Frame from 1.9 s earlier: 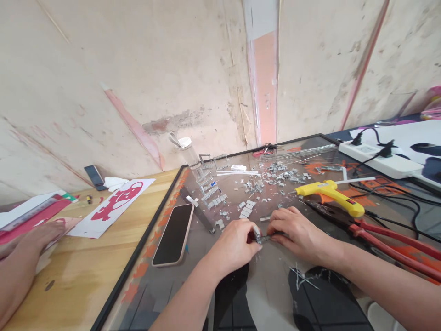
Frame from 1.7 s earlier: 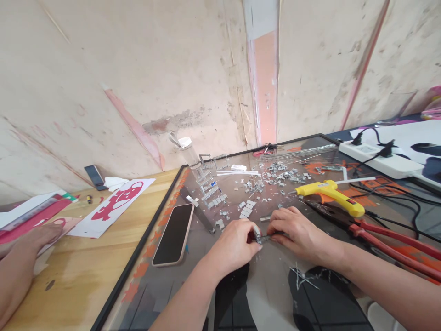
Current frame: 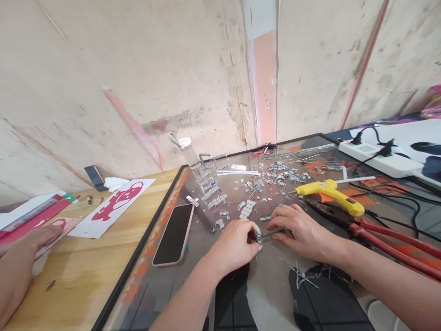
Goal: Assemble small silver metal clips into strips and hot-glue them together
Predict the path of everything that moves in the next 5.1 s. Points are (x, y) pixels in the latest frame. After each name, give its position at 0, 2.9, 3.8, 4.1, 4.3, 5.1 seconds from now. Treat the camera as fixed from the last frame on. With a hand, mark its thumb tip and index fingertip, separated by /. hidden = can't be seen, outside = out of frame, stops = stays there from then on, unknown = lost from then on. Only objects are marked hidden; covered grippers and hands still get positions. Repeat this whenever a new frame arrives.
right hand: (274, 233)/(270, 233) (296, 226)/(300, 232) (288, 229)/(285, 234) (288, 230)/(284, 236) stops

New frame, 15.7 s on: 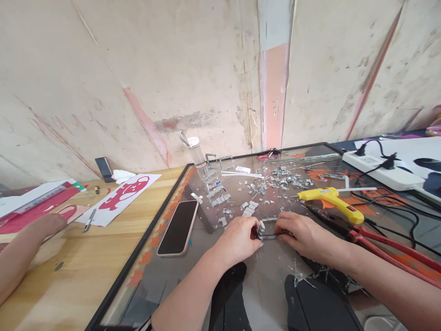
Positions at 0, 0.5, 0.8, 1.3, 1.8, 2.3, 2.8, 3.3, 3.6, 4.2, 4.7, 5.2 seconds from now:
ribbed silver clip assembly: (260, 229) (260, 227) (259, 226) (260, 227) (260, 227) (261, 228) (262, 230) (263, 229) (263, 228) (270, 235) (269, 234) (270, 239)
long silver clip strip: (272, 236) (271, 233) (271, 232) (273, 233) (274, 234) (275, 233) (276, 232) (276, 224) (268, 216) stops
silver clip strip: (271, 220) (271, 220) (271, 220) (271, 220) (271, 220) (272, 219) (274, 217) (278, 207) (281, 202) (278, 207) stops
left hand: (258, 244)/(259, 238) (257, 239)/(259, 235) (257, 238)/(258, 234) (259, 240)/(259, 235) (259, 240)/(258, 235) (260, 242)/(260, 236) (263, 243)/(261, 237) (259, 239)/(260, 233) (256, 233)/(258, 228) (270, 245)/(262, 230) (260, 237)/(261, 233) (258, 239)/(262, 238)
right hand: (284, 234)/(281, 240) (282, 230)/(277, 235) (280, 225)/(277, 229) (286, 215)/(279, 214) (291, 213)/(286, 217) (280, 215)/(278, 218) (283, 216)/(283, 216) (289, 209)/(289, 210) (290, 207)/(289, 207) (289, 213)/(285, 212) (285, 211)/(281, 212) (287, 204)/(282, 207)

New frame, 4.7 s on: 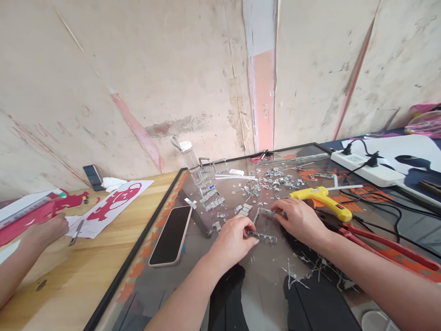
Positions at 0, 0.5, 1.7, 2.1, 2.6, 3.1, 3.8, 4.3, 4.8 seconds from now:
ribbed silver clip assembly: (263, 236) (264, 242) (267, 242) (272, 249) stops
short silver clip strip: hidden hidden hidden (283, 189) (267, 213) (263, 223) (263, 221) (264, 218) (265, 228)
left hand: (254, 240)/(255, 236) (252, 242)/(256, 241) (255, 245)/(257, 241) (258, 251)/(259, 247) (264, 235)/(258, 220) (258, 227)/(259, 223) (259, 228)/(259, 223) (258, 217)/(258, 230) (264, 229)/(262, 237)
right hand: (278, 213)/(274, 213) (280, 205)/(276, 208) (290, 209)/(282, 206) (290, 198)/(285, 190) (274, 218)/(273, 214) (275, 207)/(278, 212) (270, 220)/(273, 227) (270, 217)/(272, 222) (270, 226)/(273, 231)

